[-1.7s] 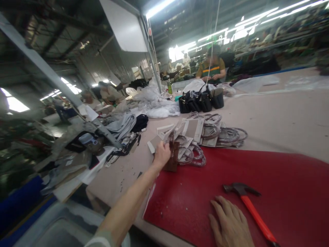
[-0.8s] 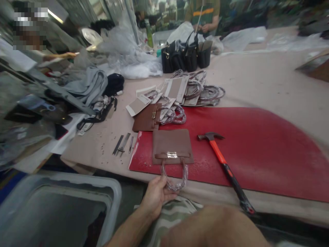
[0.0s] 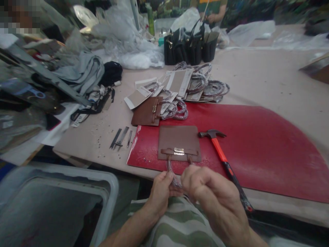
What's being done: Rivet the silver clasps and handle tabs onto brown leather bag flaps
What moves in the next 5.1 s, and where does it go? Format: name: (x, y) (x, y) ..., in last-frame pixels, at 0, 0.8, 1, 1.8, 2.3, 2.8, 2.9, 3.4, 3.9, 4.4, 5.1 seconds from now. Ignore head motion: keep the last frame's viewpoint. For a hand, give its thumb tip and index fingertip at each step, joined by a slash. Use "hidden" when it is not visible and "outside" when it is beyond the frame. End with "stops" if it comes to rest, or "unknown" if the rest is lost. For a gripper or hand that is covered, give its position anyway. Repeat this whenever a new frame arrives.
wide silver pronged punch: (122, 137) (122, 137) (122, 137) (119, 133) (142, 143) (141, 144) (143, 143) (153, 143) (154, 141) (156, 145) (164, 144)
left hand: (174, 169)/(175, 178) (169, 166)/(170, 176) (136, 149)/(138, 152) (121, 138)/(118, 140) (145, 144)/(146, 142) (148, 146)/(149, 144) (151, 146)/(151, 144) (159, 147)/(160, 145) (161, 145)/(163, 144) (162, 147)/(163, 147) (164, 150)/(167, 147)
right hand: (199, 184)/(197, 198) (177, 153)/(177, 143) (177, 153)/(178, 142) (177, 154)/(177, 144) (177, 154)/(178, 143) (177, 154)/(177, 144) (178, 153)/(177, 143) (177, 154)/(177, 143) (177, 153)/(177, 144) (177, 153)/(178, 144) (206, 149)/(208, 142)

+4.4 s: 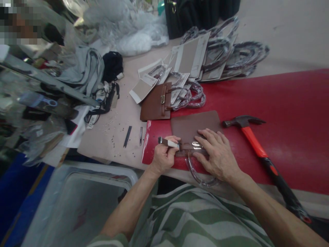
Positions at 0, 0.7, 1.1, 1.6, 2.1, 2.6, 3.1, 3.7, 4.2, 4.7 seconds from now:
brown leather bag flap with handle: (195, 132) (197, 136) (197, 136) (197, 136) (197, 136) (197, 136) (196, 136) (185, 136) stops
claw hammer with orange and black handle: (262, 153) (262, 153) (270, 176) hidden hidden (282, 151) (274, 155) stops
wide silver pronged punch: (170, 143) (178, 142) (180, 140) (180, 143) (182, 140) (180, 143) (168, 147) (185, 141) stops
left hand: (176, 146)/(178, 145) (179, 148)/(183, 145) (180, 148)/(183, 146) (180, 148)/(184, 146) (180, 149)/(184, 146) (180, 149)/(183, 146) (173, 147)/(175, 145) (192, 146)/(194, 142) (192, 146)/(195, 142) (193, 145)/(196, 140)
right hand: (196, 151)/(195, 138) (236, 145)/(239, 134) (252, 161)/(259, 161) (239, 174)/(253, 181) (252, 177)/(256, 182) (272, 144)/(274, 153) (221, 148)/(219, 142) (209, 156)/(206, 151) (209, 155)/(203, 147) (209, 154)/(202, 148)

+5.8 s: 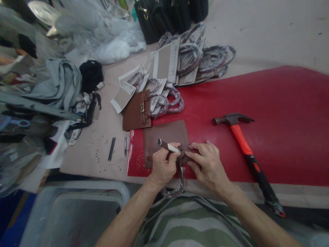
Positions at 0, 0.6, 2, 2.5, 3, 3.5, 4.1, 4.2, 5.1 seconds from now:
brown leather bag flap with handle: (166, 140) (167, 142) (167, 142) (167, 142) (167, 142) (167, 142) (167, 143) (167, 143) (174, 141)
claw hammer with orange and black handle: (248, 152) (249, 154) (280, 180) (255, 145) stops
wide silver pronged punch: (170, 147) (174, 150) (184, 149) (185, 147) (113, 134) (116, 149) stops
left hand: (176, 151)/(180, 147) (178, 155)/(181, 152) (183, 155)/(187, 152) (182, 156)/(187, 153) (124, 142)/(125, 144) (145, 158)/(145, 156) (145, 165)/(153, 165) (145, 166)/(154, 165) (128, 152)/(133, 150)
right hand: (192, 159)/(186, 154) (244, 160)/(245, 152) (271, 193)/(286, 200) (211, 154)/(210, 142) (187, 158)/(182, 151) (184, 154)/(179, 153) (189, 158)/(182, 161) (189, 158)/(180, 160) (184, 158)/(182, 153)

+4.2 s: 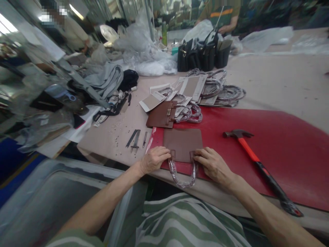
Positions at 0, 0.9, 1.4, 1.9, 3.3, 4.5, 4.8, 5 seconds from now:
brown leather bag flap with handle: (183, 145) (191, 143) stops
flat black punch: (131, 138) (131, 138) (132, 137) (136, 133) (180, 150) (183, 151) (183, 150) (184, 148)
left hand: (165, 156)/(171, 158) (151, 142)/(154, 142) (131, 141)/(130, 140) (140, 135)/(135, 133) (183, 152)/(184, 148) (185, 151)/(187, 149) stops
right hand: (202, 159)/(194, 160) (200, 156)/(198, 153) stops

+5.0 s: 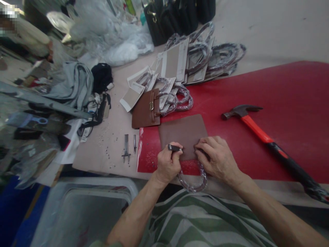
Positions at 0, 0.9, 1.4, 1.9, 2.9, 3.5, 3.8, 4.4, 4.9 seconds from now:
claw hammer with orange and black handle: (268, 140) (268, 140) (268, 140) (268, 140) (273, 162) (263, 143) (261, 145) stops
flat black punch: (175, 148) (172, 146) (176, 150) (178, 148) (182, 148) (176, 150) (178, 153) (171, 150) (175, 153)
right hand: (197, 149)/(196, 150) (198, 150)/(196, 150) (198, 150)/(196, 149) (220, 143)/(219, 139) (255, 184)/(271, 193) (253, 137)/(259, 149) (209, 148)/(208, 137) (198, 151)/(194, 140) (198, 151)/(195, 140)

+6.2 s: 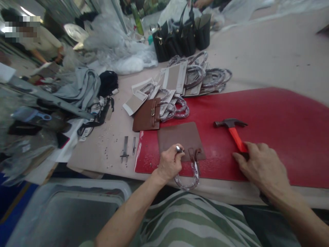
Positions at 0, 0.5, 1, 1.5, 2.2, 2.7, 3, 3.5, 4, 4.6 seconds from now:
claw hammer with orange and black handle: (244, 150) (254, 150) (242, 148) (231, 147) stops
flat black punch: (179, 150) (182, 147) (182, 150) (182, 149) (125, 139) (116, 141) (115, 147) stops
thin round metal punch: (134, 145) (134, 145) (134, 145) (134, 145) (134, 145) (134, 145) (134, 139) (137, 143) (170, 144) (174, 146)
left hand: (181, 152)/(184, 151) (181, 152)/(184, 149) (182, 153)/(185, 149) (182, 153)/(184, 151) (128, 144)/(129, 143) (118, 145)/(120, 143) (134, 143)/(133, 146) (140, 140)/(137, 139) (177, 144)/(174, 144) (178, 147)/(180, 148)
right hand: (236, 150)/(240, 148) (235, 151)/(240, 163) unknown

